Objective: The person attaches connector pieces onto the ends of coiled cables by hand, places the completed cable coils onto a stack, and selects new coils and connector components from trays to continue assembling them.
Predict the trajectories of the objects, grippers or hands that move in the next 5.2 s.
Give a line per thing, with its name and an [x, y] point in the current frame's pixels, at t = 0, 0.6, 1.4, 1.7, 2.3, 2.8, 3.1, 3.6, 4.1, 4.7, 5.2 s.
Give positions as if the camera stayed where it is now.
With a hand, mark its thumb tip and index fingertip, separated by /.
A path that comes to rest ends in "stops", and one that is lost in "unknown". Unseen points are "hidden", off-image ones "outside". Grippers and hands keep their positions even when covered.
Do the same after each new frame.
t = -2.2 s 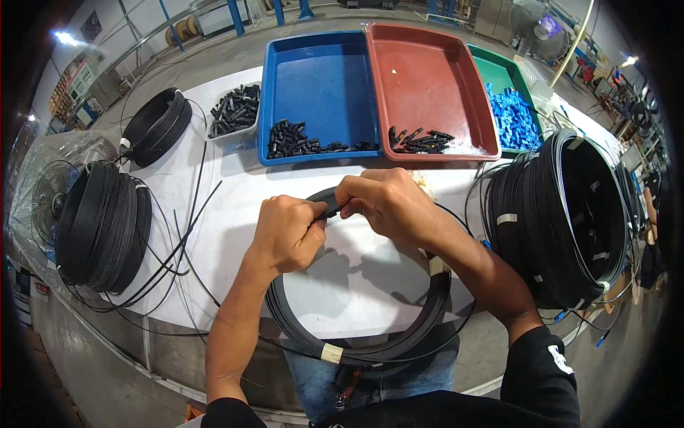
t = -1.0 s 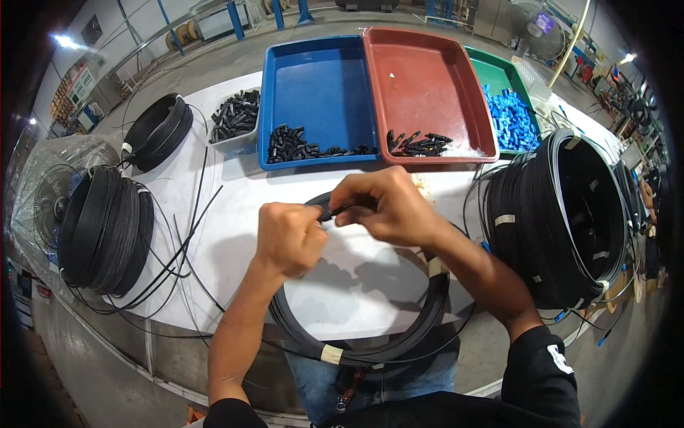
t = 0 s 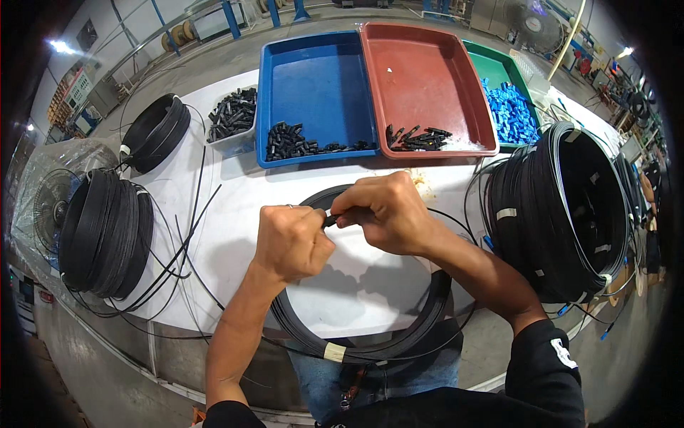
right hand: [345, 215]/[341, 211] [347, 207]/[342, 201] [341, 214]/[343, 199] [349, 219]/[345, 210] [344, 211]/[340, 206] [343, 219]/[341, 202] [348, 213]/[341, 208] [347, 230]/[344, 221] [343, 221]/[342, 218] [351, 220]/[343, 213] [341, 230]/[341, 215]

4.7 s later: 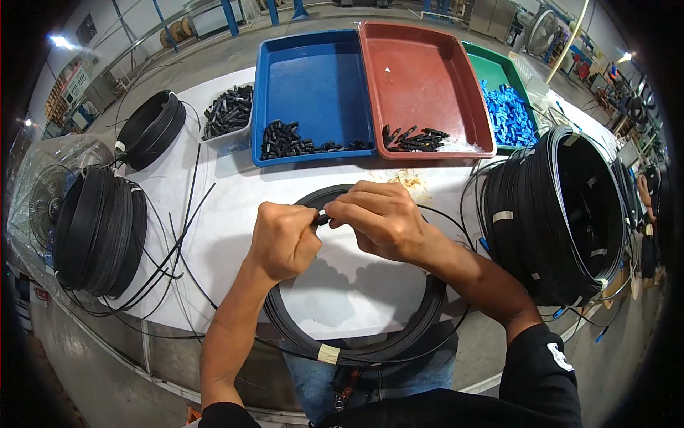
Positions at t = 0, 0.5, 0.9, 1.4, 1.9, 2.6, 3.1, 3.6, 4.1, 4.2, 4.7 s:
black connector body: [322, 219] [326, 222] [325, 232] [319, 215] [328, 229] [321, 223] [326, 233] [324, 230] [314, 221] [317, 224] [309, 224]
left hand: [312, 232]/[298, 236] [307, 238]/[297, 239] [312, 242]/[301, 243] [305, 231]/[295, 234] [313, 241]/[299, 242] [311, 235]/[304, 243] [308, 244]/[296, 244] [313, 245]/[298, 244] [301, 237]/[292, 237] [305, 239]/[296, 238] [297, 243]/[295, 232]
right hand: [344, 220]/[336, 214] [334, 231]/[334, 215] [334, 222]/[336, 223] [341, 212]/[334, 201] [339, 231]/[340, 227] [342, 214]/[336, 211] [327, 228]/[329, 232] [342, 220]/[332, 216] [332, 221]/[328, 217] [337, 221]/[330, 217] [326, 230]/[322, 221]

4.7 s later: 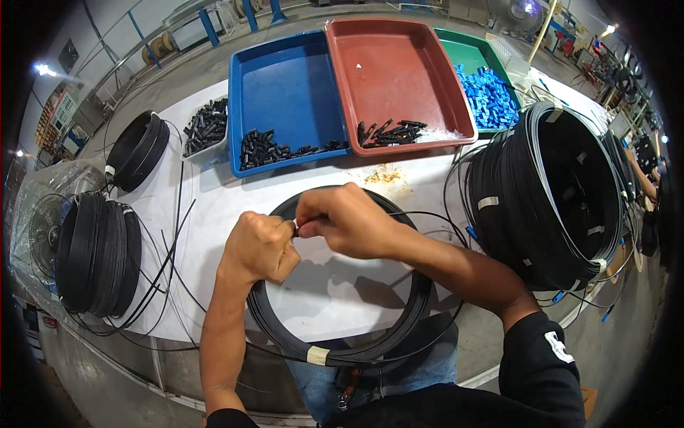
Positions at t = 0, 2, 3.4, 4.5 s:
taped black cable coil: [340, 274] [327, 281] [345, 272] [343, 275]
black connector body: [294, 228] hidden [319, 147] [317, 159]
small white dust cap: hidden hidden [312, 102] [307, 158]
left hand: [284, 247]/[282, 237] [424, 135]/[430, 133] [308, 95]/[302, 86] [300, 163]/[283, 143]
right hand: [310, 232]/[306, 225] [328, 179]/[313, 165] [345, 153]/[330, 139] [354, 166]/[327, 157]

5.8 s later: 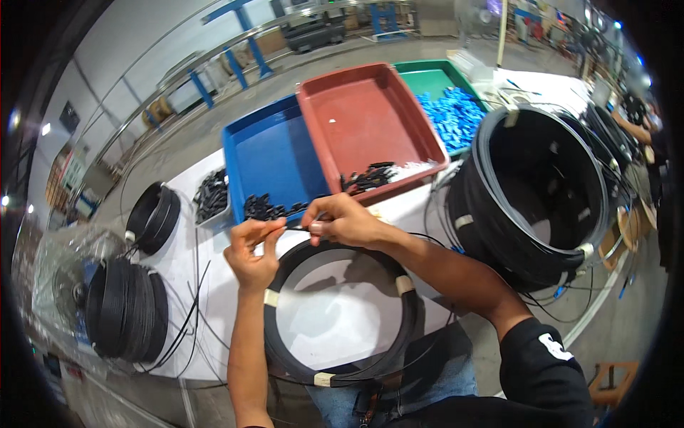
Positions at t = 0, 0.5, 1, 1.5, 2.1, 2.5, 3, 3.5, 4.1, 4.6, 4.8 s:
taped black cable coil: [340, 312] [332, 313] [338, 338] [354, 322] [342, 312] [344, 302] [339, 308] stops
black connector body: [296, 227] hidden hidden hidden [307, 232] [311, 211] [307, 232] [310, 237] [308, 240] [300, 244] [301, 245]
blue connector housing: hidden hidden hidden hidden [341, 79] [264, 221] [278, 232] [282, 234] [280, 234] [284, 241] [284, 241]
small white dust cap: [285, 226] hidden hidden hidden hidden hidden [294, 234] [297, 241] [295, 244] hidden hidden
left hand: [276, 229]/[258, 222] [382, 135]/[381, 128] [419, 91]/[418, 90] [428, 98]/[424, 93] [332, 83]/[334, 70] [257, 223]/[257, 212] [273, 231]/[274, 223] [276, 235]/[276, 224] [277, 238]/[275, 233] [283, 245]/[275, 244] [284, 247]/[275, 244]
right hand: [309, 228]/[304, 226] [312, 243]/[300, 231] [313, 277]/[309, 267] [321, 275]/[314, 264] [322, 242]/[313, 231] [325, 212]/[321, 205] [324, 231]/[312, 217] [329, 234]/[314, 220] [329, 234]/[311, 230] [336, 237]/[305, 239] [338, 246]/[303, 241]

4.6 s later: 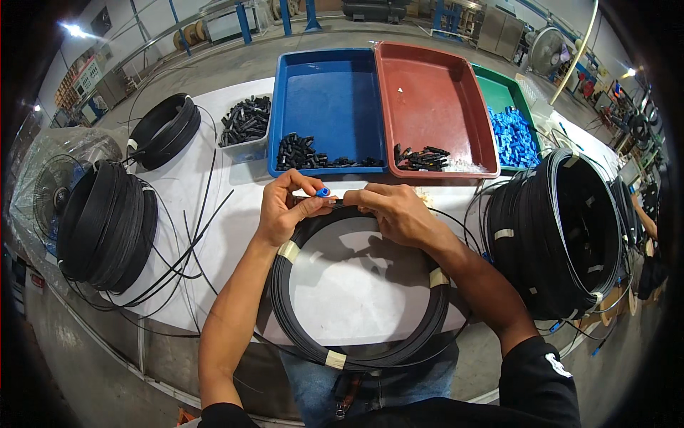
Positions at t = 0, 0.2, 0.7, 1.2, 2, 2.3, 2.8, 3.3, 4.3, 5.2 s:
black connector body: [339, 201] [340, 202] [337, 199] [354, 194] [349, 209] [349, 210] [348, 214] [352, 219] hidden hidden
blue connector housing: [323, 193] [323, 193] [319, 192] [323, 192] [328, 211] [328, 214] [329, 217] [336, 225] [341, 231] [501, 314]
left hand: [320, 197]/[312, 193] [320, 199]/[312, 194] [319, 199]/[313, 187] [319, 198]/[302, 166] [324, 217]/[305, 186] [324, 218]/[306, 190] [326, 223]/[311, 194] [341, 237]/[322, 219] [344, 243]/[330, 240] [263, 382]/[257, 372]
right hand: [379, 206]/[348, 198] [377, 216]/[346, 199] [375, 212]/[348, 196] [371, 197]/[374, 185] [374, 202]/[373, 195] [374, 206]/[373, 197] [377, 214]/[373, 206] [371, 223]/[369, 209] [359, 229]/[360, 218] [373, 373]/[350, 317]

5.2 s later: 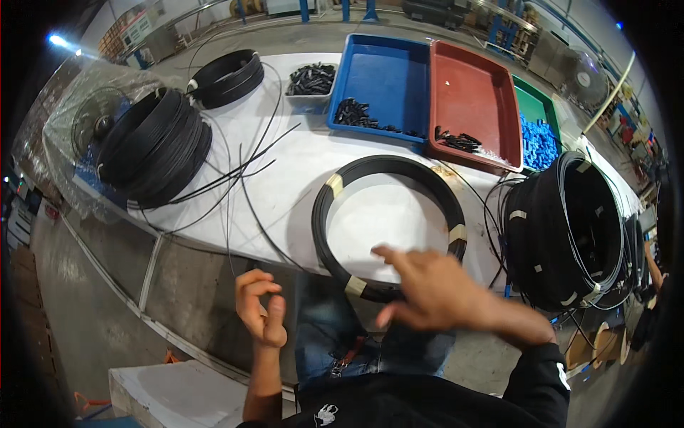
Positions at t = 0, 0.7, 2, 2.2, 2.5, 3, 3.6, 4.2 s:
taped black cable coil: [389, 227] [465, 259] [406, 275] [401, 268] [398, 263] [385, 247] [400, 236] [395, 239]
left hand: [284, 299]/[279, 291] [377, 313]/[378, 305] [272, 295]/[301, 306] [245, 301]/[249, 297] [261, 275]/[248, 268] [346, 223]/[347, 183] [377, 174]/[383, 154] [384, 133]/[390, 129]
right hand: [388, 313]/[381, 251] [496, 325]/[555, 264] [474, 303]/[467, 303] [469, 304]/[446, 320] [464, 299]/[447, 300] [476, 217]/[500, 201] [463, 146]/[467, 141] [436, 147]/[433, 141]

